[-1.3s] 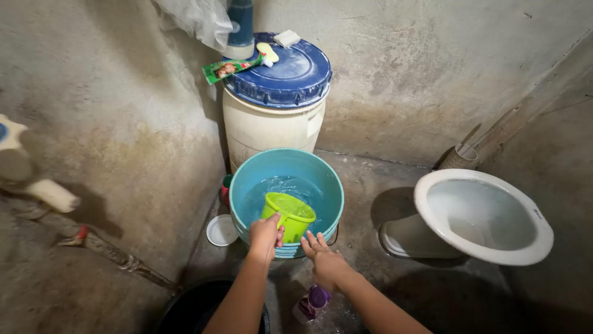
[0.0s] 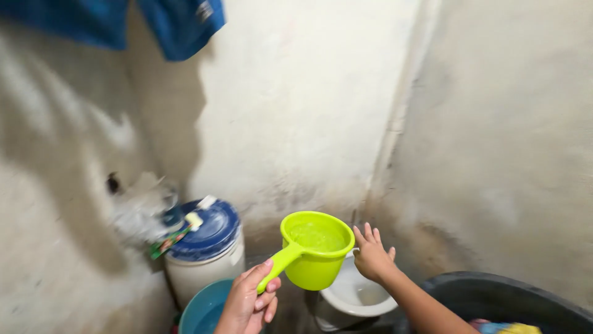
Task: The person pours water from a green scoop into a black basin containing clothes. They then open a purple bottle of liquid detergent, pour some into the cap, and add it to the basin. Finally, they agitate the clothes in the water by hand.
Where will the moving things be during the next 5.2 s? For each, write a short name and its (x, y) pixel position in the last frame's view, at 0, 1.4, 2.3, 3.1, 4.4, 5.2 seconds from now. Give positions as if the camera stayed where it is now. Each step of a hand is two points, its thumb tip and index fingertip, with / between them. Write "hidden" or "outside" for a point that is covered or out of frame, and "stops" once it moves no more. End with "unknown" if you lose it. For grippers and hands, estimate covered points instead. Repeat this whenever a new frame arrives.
green plastic scoop: (315, 249) (522, 274) outside outside (553, 289) (422, 256)
left hand: (267, 262)/(277, 270) (506, 280)/(516, 293) outside outside outside (448, 291)/(441, 298)
right hand: (357, 253)/(357, 228) (569, 262)/(551, 258) outside outside (563, 333)/(542, 323) (498, 285)/(485, 271)

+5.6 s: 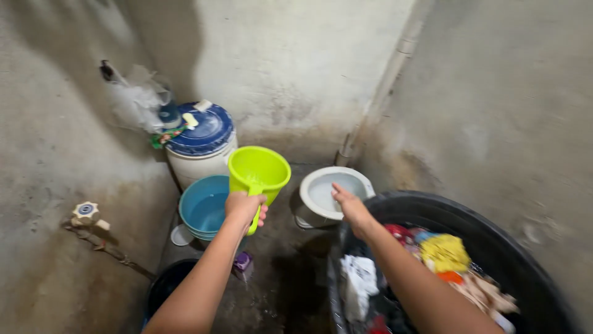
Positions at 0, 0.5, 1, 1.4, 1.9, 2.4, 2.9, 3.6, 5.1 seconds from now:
green plastic scoop: (258, 176) (207, 192) (211, 222) (225, 223) (218, 204) (223, 205) (223, 205) (223, 205) hidden
purple detergent bottle: (243, 267) (243, 267) (243, 267) (243, 267) (241, 258) (240, 256) (234, 227) (287, 155) (495, 162)
purple bottle cap: (242, 259) (242, 259) (242, 259) (242, 259) (244, 248) (244, 247) (239, 216) (293, 140) (511, 122)
left hand: (264, 198)/(263, 199) (209, 213)/(211, 212) (206, 249)/(206, 247) (222, 261)/(219, 252) (219, 232)/(217, 233) (221, 219)/(212, 204) (222, 213)/(215, 195) (320, 182)/(302, 150) (431, 169)/(418, 141)
right hand: (333, 191)/(332, 183) (251, 209)/(254, 201) (252, 241)/(250, 239) (257, 242)/(259, 243) (258, 259)/(259, 244) (262, 258)/(263, 247) (262, 229)/(265, 216) (313, 165)/(317, 151) (453, 166)/(457, 138)

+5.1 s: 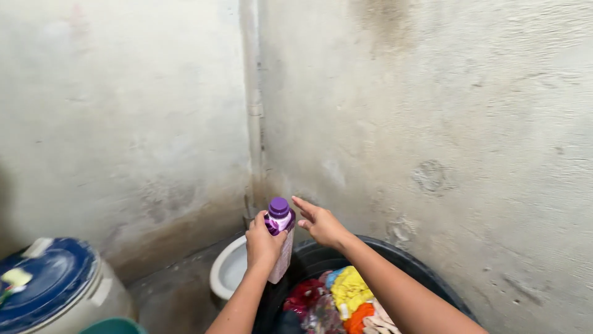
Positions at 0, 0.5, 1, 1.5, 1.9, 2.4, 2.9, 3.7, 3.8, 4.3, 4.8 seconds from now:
purple detergent bottle: (281, 243) (420, 228) (459, 218) (451, 217) (441, 222) (439, 226) (453, 226) (454, 221) (454, 220) stops
purple bottle cap: (279, 206) (375, 197) (404, 197) (400, 199) (399, 198) (402, 197) (401, 199) (401, 199) (398, 199) (400, 202) (406, 200)
left hand: (284, 233)/(265, 212) (383, 222)/(363, 200) (410, 222)/(392, 199) (403, 228)/(386, 198) (402, 227)/(386, 196) (399, 227)/(386, 197) (400, 225)/(386, 198) (401, 228)/(388, 198) (402, 229)/(388, 198) (401, 229)/(389, 198) (403, 227)/(393, 199)
right hand: (300, 223)/(294, 197) (393, 215)/(383, 190) (428, 218)/(413, 191) (428, 229)/(414, 197) (422, 224)/(414, 198) (400, 203)/(411, 187) (399, 206)/(409, 194) (397, 204)/(407, 193) (396, 202)/(408, 193) (396, 211)/(402, 197) (404, 208)/(400, 189)

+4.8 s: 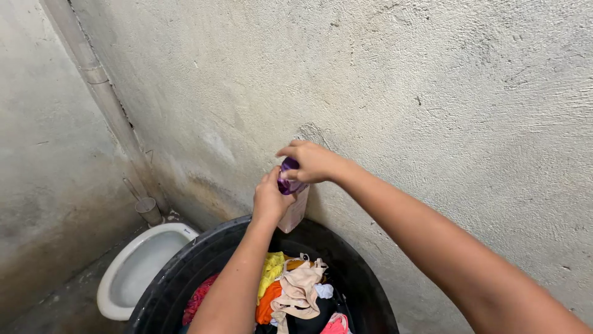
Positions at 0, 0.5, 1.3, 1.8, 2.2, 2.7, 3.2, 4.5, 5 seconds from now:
right hand: (286, 178)/(282, 156) (304, 176)/(282, 166) (295, 181)/(281, 169) (302, 180)/(289, 165) (283, 175)/(304, 164) (302, 183)/(284, 168) (297, 179)/(289, 164) (288, 176)/(295, 160) (290, 158)/(289, 146)

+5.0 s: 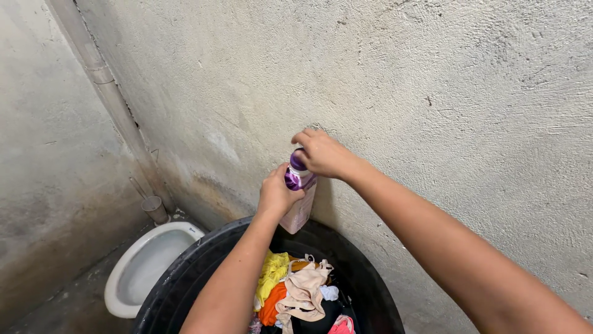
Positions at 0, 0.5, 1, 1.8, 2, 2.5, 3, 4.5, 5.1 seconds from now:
purple detergent bottle: (299, 199) (297, 199) (295, 199) (297, 198) (302, 197) (302, 195) (303, 193) (303, 188) (304, 188)
purple bottle cap: (298, 159) (304, 150) (345, 197) (337, 214) (334, 211) (315, 218) (311, 220) (333, 215) (306, 209)
left hand: (302, 193)/(287, 163) (302, 191)/(285, 162) (301, 193)/(282, 167) (289, 193)/(300, 164) (293, 186)/(305, 159) (302, 192)/(298, 154) (314, 188)/(287, 155) (322, 192)/(275, 158) (283, 192)/(262, 164)
right hand: (296, 155)/(294, 143) (310, 163)/(298, 148) (339, 202)/(340, 188) (335, 216)/(336, 202) (333, 214)/(333, 199) (313, 218)/(320, 201) (308, 223)/(314, 203) (332, 218)/(336, 205) (303, 210)/(302, 189)

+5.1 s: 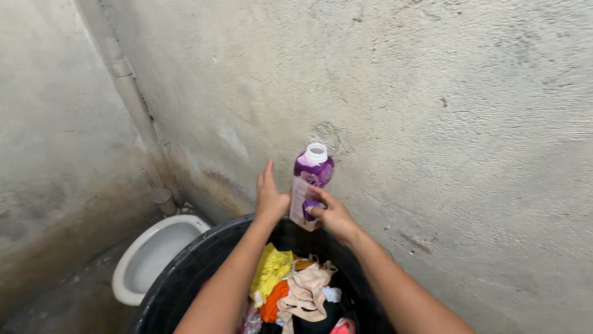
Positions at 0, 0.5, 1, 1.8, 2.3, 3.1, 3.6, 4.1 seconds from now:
brownish-pink garment: hidden hidden (243, 262) (249, 269) (240, 274) (274, 325) outside outside
left hand: (289, 191)/(269, 162) (240, 260)/(240, 257) (253, 262)/(251, 255) (252, 264)/(254, 264) (246, 234)/(250, 239) (282, 291)/(284, 302) outside outside
right hand: (310, 210)/(309, 189) (313, 206)/(314, 183) (313, 202)/(314, 181) (315, 205)/(316, 183) (316, 203)/(317, 181) (315, 200)/(316, 177) (315, 204)/(317, 180) (313, 203)/(313, 181)

